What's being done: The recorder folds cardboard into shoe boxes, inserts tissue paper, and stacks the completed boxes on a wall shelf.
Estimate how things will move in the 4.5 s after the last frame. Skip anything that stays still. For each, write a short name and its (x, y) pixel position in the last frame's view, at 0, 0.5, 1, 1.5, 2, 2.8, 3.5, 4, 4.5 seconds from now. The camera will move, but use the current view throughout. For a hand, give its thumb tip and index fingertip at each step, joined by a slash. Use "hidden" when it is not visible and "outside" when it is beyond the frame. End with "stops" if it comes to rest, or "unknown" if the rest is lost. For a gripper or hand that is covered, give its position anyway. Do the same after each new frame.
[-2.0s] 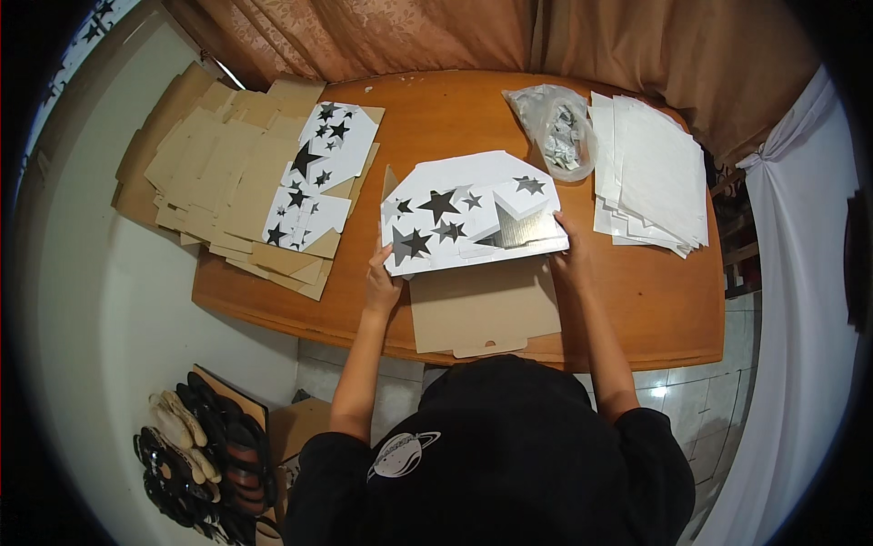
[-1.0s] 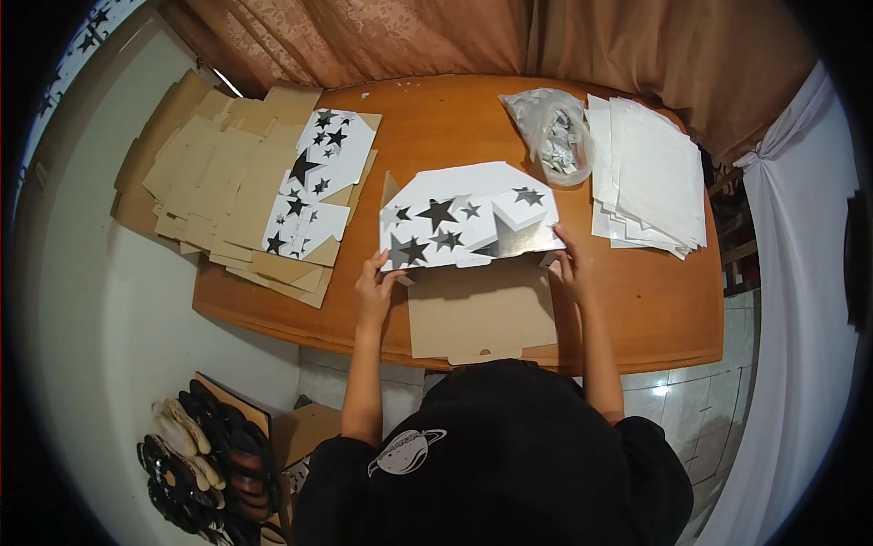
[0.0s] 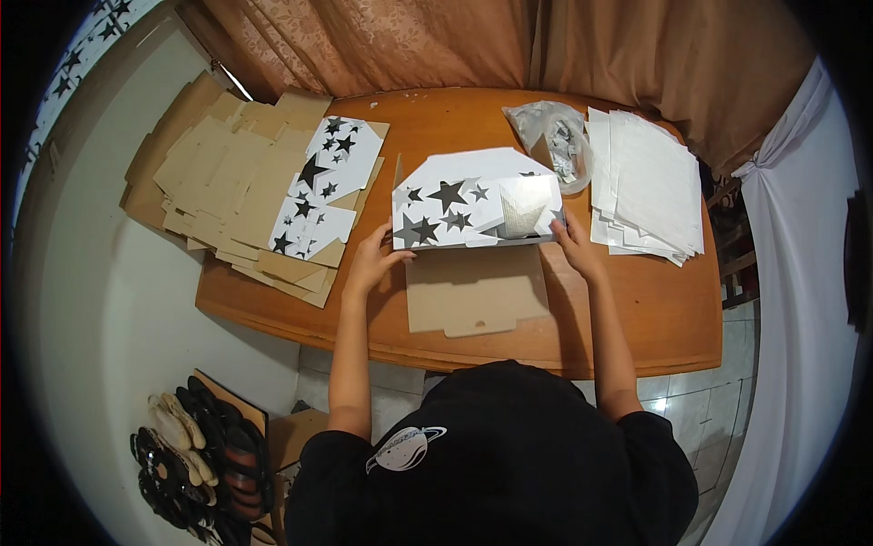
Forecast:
white star-patterned cardboard shoe box: (476, 227) (465, 227) (474, 258) (476, 268) (467, 268) (471, 276) (471, 277) (479, 276) (473, 271)
left hand: (411, 255)/(399, 221) (415, 284)/(391, 264) (396, 287)/(381, 288) (420, 314)/(388, 290) (423, 312)/(367, 280) (419, 313)/(363, 281) (424, 311)/(413, 277) (462, 306)/(429, 274) (485, 320)/(472, 258)
right hand: (551, 223)/(551, 207) (534, 268)/(544, 241) (550, 278)/(560, 267) (551, 288)/(575, 248) (494, 214)/(506, 174) (523, 280)/(519, 256) (524, 282)/(518, 261) (556, 295)/(591, 266) (498, 319)/(508, 276)

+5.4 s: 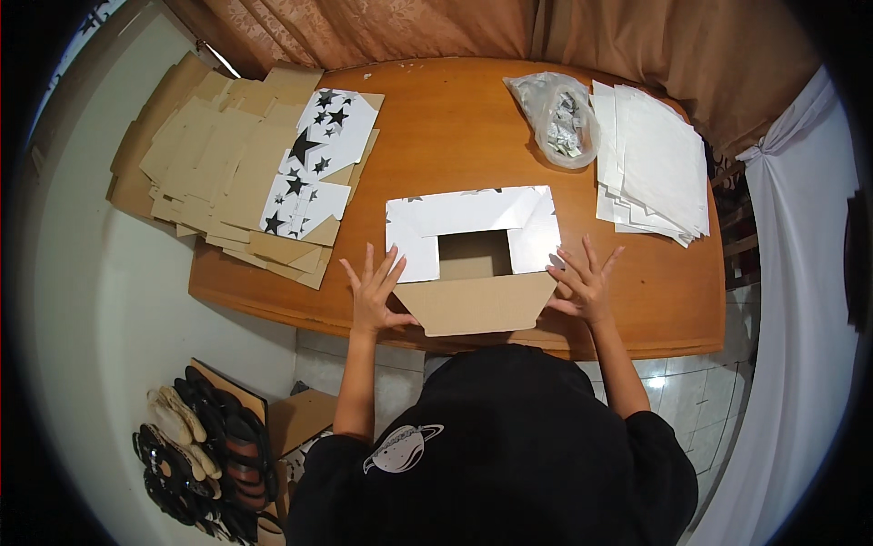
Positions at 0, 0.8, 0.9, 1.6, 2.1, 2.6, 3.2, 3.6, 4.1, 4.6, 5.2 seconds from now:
white star-patterned cardboard shoe box: (473, 254) (473, 241) (473, 241) (472, 238) (475, 238) (477, 237) (483, 240) (540, 204) (508, 182) (514, 238) (514, 244)
left hand: (424, 318)/(406, 259) (455, 287)/(438, 254) (454, 286)/(439, 257) (445, 233)/(406, 208) (443, 254)/(426, 203) (478, 240)/(445, 190) (472, 226)/(469, 192) (497, 201)/(469, 166) (440, 225)/(414, 172) (440, 211)/(434, 190) (498, 217)/(470, 188)
right hand: (544, 299)/(550, 267) (508, 279)/(517, 250) (508, 279)/(516, 252) (518, 274)/(518, 247) (468, 260)/(469, 225) (539, 219)/(546, 186) (555, 263)/(576, 231) (517, 260)/(592, 201) (517, 277)/(544, 198) (517, 296)/(479, 305) (521, 310)/(511, 292)

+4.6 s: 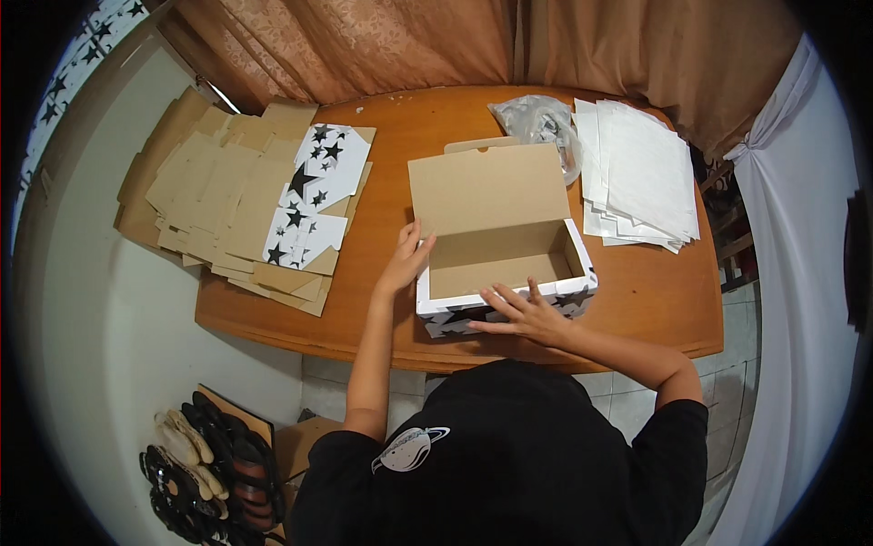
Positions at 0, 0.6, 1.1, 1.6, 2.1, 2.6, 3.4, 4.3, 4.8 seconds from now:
white tissue paper sheet: (645, 168) (645, 168) (645, 168) (650, 168) (591, 218) (507, 231) (495, 234) (502, 252) (495, 247)
left hand: (431, 238)/(425, 218) (487, 241)/(460, 215) (601, 223)/(607, 202) (612, 188)/(604, 168) (567, 207)/(565, 180) (466, 240)/(458, 209) (496, 284)/(502, 247) (477, 330)/(508, 298) (499, 289)/(507, 248)
right hand: (508, 315)/(471, 324) (513, 327)/(500, 311) (617, 229)/(619, 218) (620, 207)/(622, 203) (548, 312)/(550, 300) (469, 343)/(459, 334) (523, 267)/(519, 224) (541, 298)/(517, 279) (523, 276)/(512, 253)

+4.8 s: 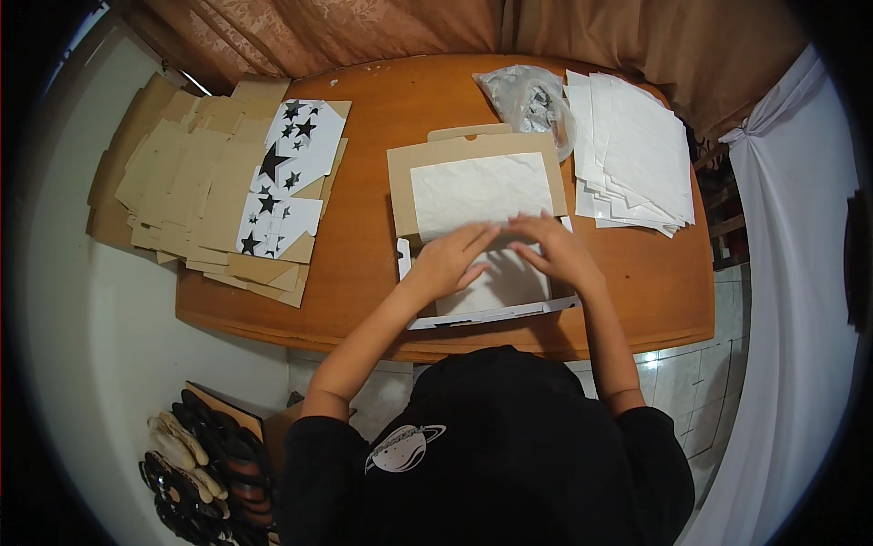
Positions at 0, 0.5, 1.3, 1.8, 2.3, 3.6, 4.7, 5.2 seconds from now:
white tissue paper sheet: (483, 229) (483, 246) (485, 243) (485, 243) (485, 243) (487, 271) (485, 292) (485, 292)
small silica gel packet: hidden hidden hidden (553, 137) (462, 269) hidden hidden hidden
left hand: (488, 275)/(496, 231) (478, 251)/(469, 215) (544, 158)/(532, 144) (535, 157)/(528, 143) (413, 179)/(398, 167) (407, 245)/(420, 231) (409, 245)/(377, 223) (336, 223)/(394, 238)
right hand: (513, 262)/(501, 236) (506, 239)/(509, 209) (547, 152)/(549, 143) (550, 138)/(553, 135) (504, 244)/(501, 218) (563, 250)/(549, 247) (548, 242)/(566, 214) (606, 215)/(555, 227)

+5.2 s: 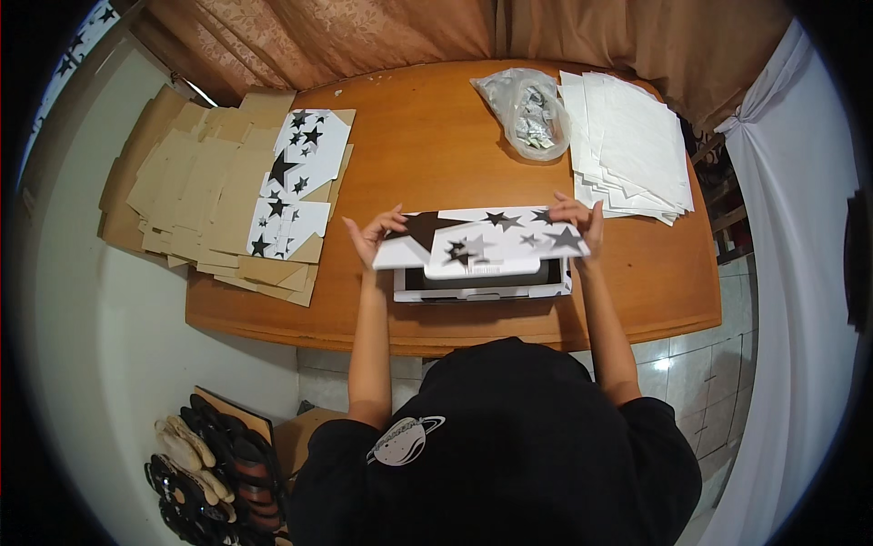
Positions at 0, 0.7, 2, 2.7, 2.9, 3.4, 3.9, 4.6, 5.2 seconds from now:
white star-patterned cardboard shoe box: (482, 255) (478, 258) (479, 256) (479, 257) (481, 257) (480, 254) (481, 252) (480, 248) (428, 267)
left hand: (344, 221)/(400, 235) (450, 310)/(417, 264) (475, 311)/(471, 296) (474, 305)/(471, 298) (479, 302)/(474, 277) (451, 234)/(446, 208) (468, 246)/(451, 211) (542, 298)/(565, 212) (451, 343)/(405, 205)
right hand: (601, 202)/(553, 218) (526, 308)/(529, 264) (493, 312)/(485, 287) (493, 302)/(486, 289) (494, 304)/(488, 288) (465, 292)/(452, 262) (564, 220)/(568, 199) (574, 293)/(570, 262) (517, 222)/(484, 185)

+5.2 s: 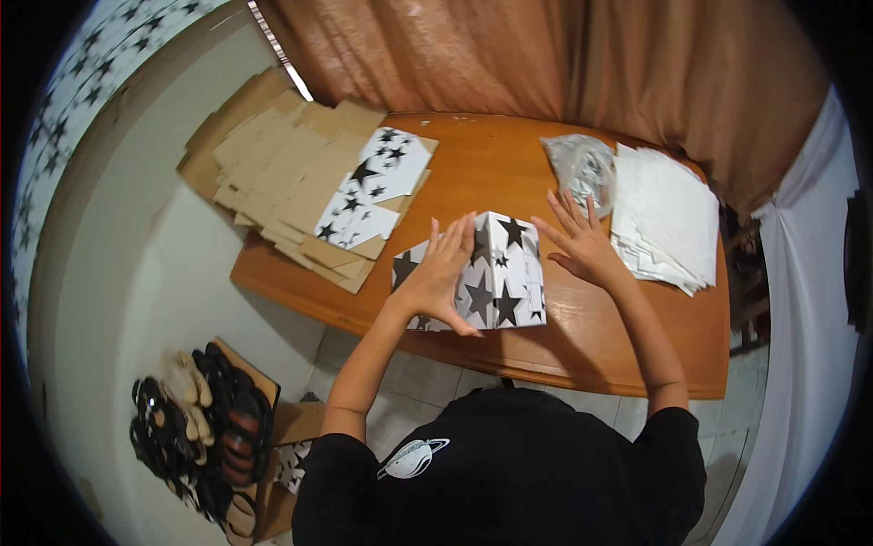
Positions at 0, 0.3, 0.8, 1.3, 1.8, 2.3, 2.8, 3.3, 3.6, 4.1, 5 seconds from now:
white star-patterned cardboard shoe box: (473, 276) (401, 350) (282, 484) outside hidden hidden hidden hidden hidden hidden hidden
left hand: (477, 340)/(470, 216) (431, 411)/(402, 290) (341, 519)/(263, 462) outside unknown
right hand: (553, 260)/(532, 220) (502, 295)/(409, 297) (339, 402)/(271, 448) (216, 497)/(156, 510) unknown

